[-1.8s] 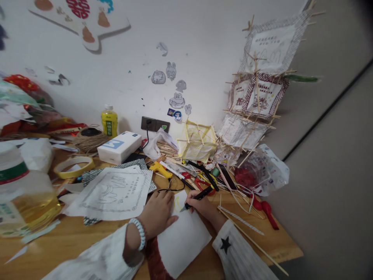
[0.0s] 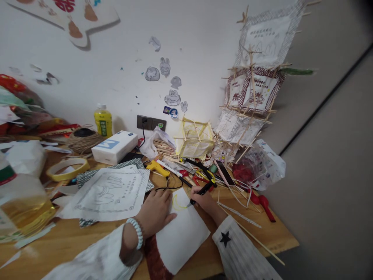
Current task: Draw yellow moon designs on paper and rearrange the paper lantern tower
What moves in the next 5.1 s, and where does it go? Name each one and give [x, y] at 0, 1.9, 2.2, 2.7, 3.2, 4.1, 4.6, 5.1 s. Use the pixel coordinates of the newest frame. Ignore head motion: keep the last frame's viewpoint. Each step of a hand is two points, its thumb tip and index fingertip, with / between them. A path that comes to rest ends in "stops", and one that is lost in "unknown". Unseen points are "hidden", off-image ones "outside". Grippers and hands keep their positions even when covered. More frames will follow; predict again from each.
left hand: [176, 213]/[173, 197] [170, 202]/[170, 204] stops
right hand: [192, 197]/[193, 199] [194, 181]/[189, 181] [181, 192]/[183, 195] [181, 193]/[183, 197] stops

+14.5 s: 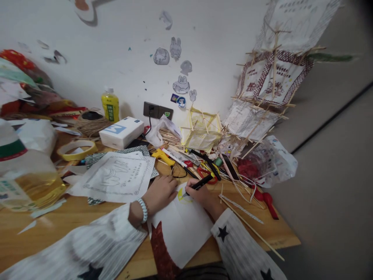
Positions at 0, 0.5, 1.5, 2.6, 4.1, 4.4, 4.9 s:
white paper with dark red patch: [180, 229] [180, 229] [180, 229] [180, 229] [172, 223] stops
left hand: [176, 191]/[176, 189] [177, 193]/[176, 189] [177, 193]/[176, 189] [177, 193]/[176, 189] [170, 201]/[177, 188] [175, 196]/[179, 190] [175, 202]/[178, 189]

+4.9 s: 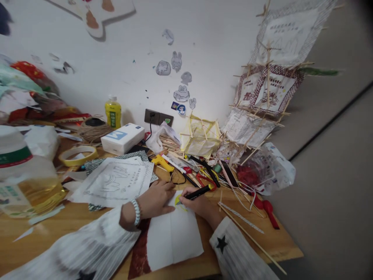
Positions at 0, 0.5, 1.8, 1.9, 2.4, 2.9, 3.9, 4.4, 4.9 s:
black marker with yellow tip: [196, 194] [196, 193] [197, 192] [197, 192] [197, 190] [197, 191] [202, 189] [199, 186] [196, 188]
white paper with dark red patch: [169, 233] [169, 233] [169, 233] [169, 233] [169, 233] [169, 233] [168, 226] stops
left hand: [173, 209]/[177, 196] [173, 210]/[178, 195] [174, 210]/[176, 195] [174, 210]/[176, 195] [173, 210]/[176, 195] [173, 210]/[176, 195] [172, 200]/[171, 196] [177, 214]/[175, 197] [178, 212]/[173, 199]
right hand: [181, 198]/[183, 201] [181, 198]/[184, 201] [183, 196]/[185, 200] [183, 196]/[185, 200] [184, 196]/[186, 199] [184, 196]/[186, 199] [186, 190]/[187, 194] [185, 192]/[186, 197] [183, 194]/[185, 199]

